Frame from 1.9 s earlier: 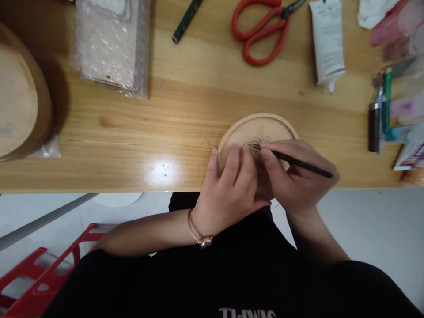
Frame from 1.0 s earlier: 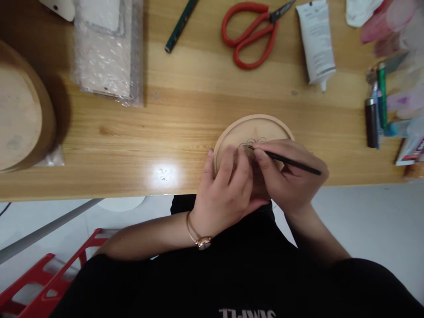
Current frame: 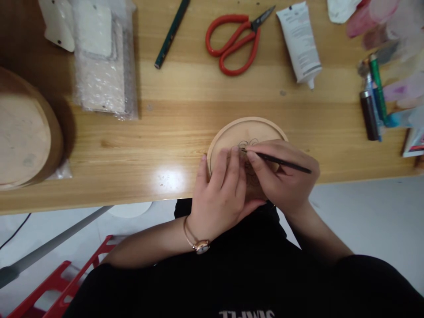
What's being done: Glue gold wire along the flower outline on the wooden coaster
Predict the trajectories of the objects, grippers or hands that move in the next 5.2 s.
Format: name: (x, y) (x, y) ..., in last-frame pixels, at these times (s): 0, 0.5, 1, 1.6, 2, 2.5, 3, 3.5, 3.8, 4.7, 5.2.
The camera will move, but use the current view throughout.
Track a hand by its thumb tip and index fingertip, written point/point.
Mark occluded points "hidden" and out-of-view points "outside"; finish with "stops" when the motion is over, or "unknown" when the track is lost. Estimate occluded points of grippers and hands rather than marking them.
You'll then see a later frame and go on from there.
black tweezers: (276, 160) (275, 161) (275, 160) (276, 161) (302, 157) (283, 145) (278, 145) (276, 146) stops
left hand: (270, 198)/(244, 156) (267, 196)/(243, 156) (268, 198)/(242, 158) (270, 203)/(243, 156) (271, 208)/(243, 158) (269, 208)/(242, 160) (267, 203)/(244, 158) (267, 205)/(244, 158) (265, 203)/(242, 157) (263, 205)/(245, 161) (261, 202)/(241, 162)
right hand: (251, 152)/(244, 154) (252, 153)/(244, 154) (253, 153)/(244, 153) (252, 153)/(244, 153) (267, 147)/(262, 146) (257, 139)/(248, 134) (252, 138)/(245, 135) (251, 139)/(243, 136) stops

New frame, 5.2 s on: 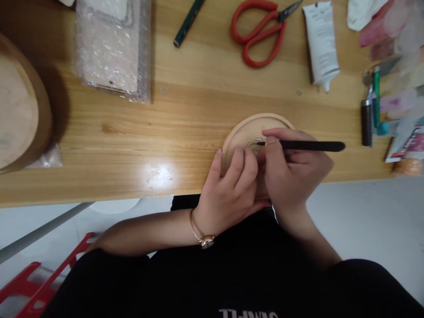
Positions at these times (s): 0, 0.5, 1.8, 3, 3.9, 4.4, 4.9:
black tweezers: (300, 145) (300, 144) (307, 158) (293, 161) (307, 164) (305, 153) (304, 152)
right hand: (273, 137)/(263, 134) (273, 136)/(264, 134) (271, 153)/(270, 143) (268, 148)/(261, 145) (276, 150)/(272, 147) (275, 142)/(268, 146) (276, 142)/(270, 139)

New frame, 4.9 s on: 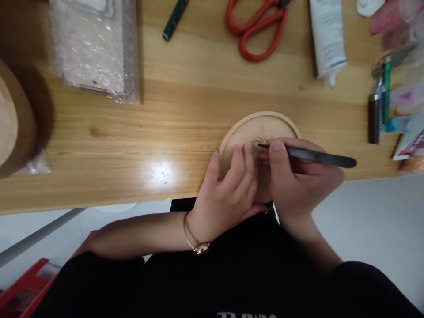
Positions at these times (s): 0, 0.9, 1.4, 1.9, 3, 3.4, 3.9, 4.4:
black tweezers: (306, 155) (336, 145) (319, 149) (307, 149) (302, 146) stops
right hand: (275, 143)/(269, 140) (307, 130)/(290, 135) (285, 135)/(276, 141) (274, 133)/(267, 144) (269, 132)/(263, 144) stops

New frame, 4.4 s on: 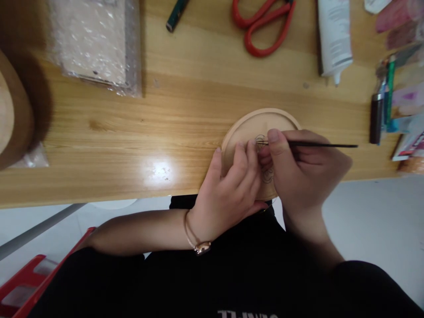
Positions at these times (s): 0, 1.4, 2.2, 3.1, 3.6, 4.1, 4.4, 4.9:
black tweezers: (306, 144) (305, 149) (310, 159) (305, 152) (304, 153) (295, 159) (295, 163) (308, 154)
right hand: (273, 132)/(264, 143) (266, 143)/(263, 146) (274, 143)/(275, 141) (273, 139)/(271, 130) (271, 139)/(265, 135) (265, 147)/(256, 144) (263, 150)/(256, 150) (272, 150)/(270, 143)

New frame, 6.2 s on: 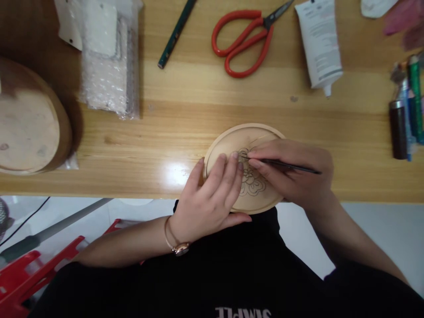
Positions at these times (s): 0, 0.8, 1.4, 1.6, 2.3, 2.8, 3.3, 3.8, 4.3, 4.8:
black tweezers: (281, 165) (284, 167) (277, 176) (278, 179) (270, 186) (269, 181) (260, 184) (290, 174) (274, 175) (273, 175)
right hand: (251, 163)/(246, 164) (252, 163)/(251, 163) (250, 162)/(247, 162) (253, 162)/(248, 154) (237, 182)/(238, 170) (234, 182)/(238, 174) (224, 184)/(222, 174) (250, 163)/(252, 161) (243, 160)/(242, 161) (242, 161)/(242, 161)

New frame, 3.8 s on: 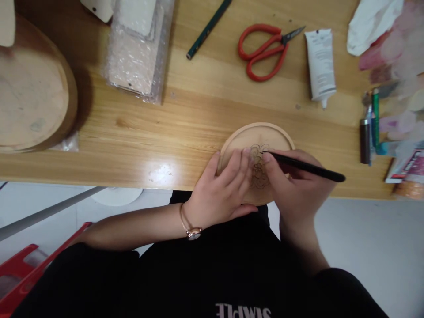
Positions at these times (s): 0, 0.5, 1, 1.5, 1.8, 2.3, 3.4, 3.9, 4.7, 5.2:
black tweezers: (302, 165) (288, 166) (287, 167) (286, 168) (286, 168) (286, 168) (294, 156) (294, 152) stops
right hand: (265, 156)/(267, 154) (257, 154)/(258, 154) (256, 154)/(257, 155) (256, 156)/(256, 156) (257, 156)/(256, 154) (258, 154)/(256, 155) (265, 157)/(262, 156) (264, 155)/(262, 156) (260, 151)/(260, 152) (260, 154)/(260, 154)

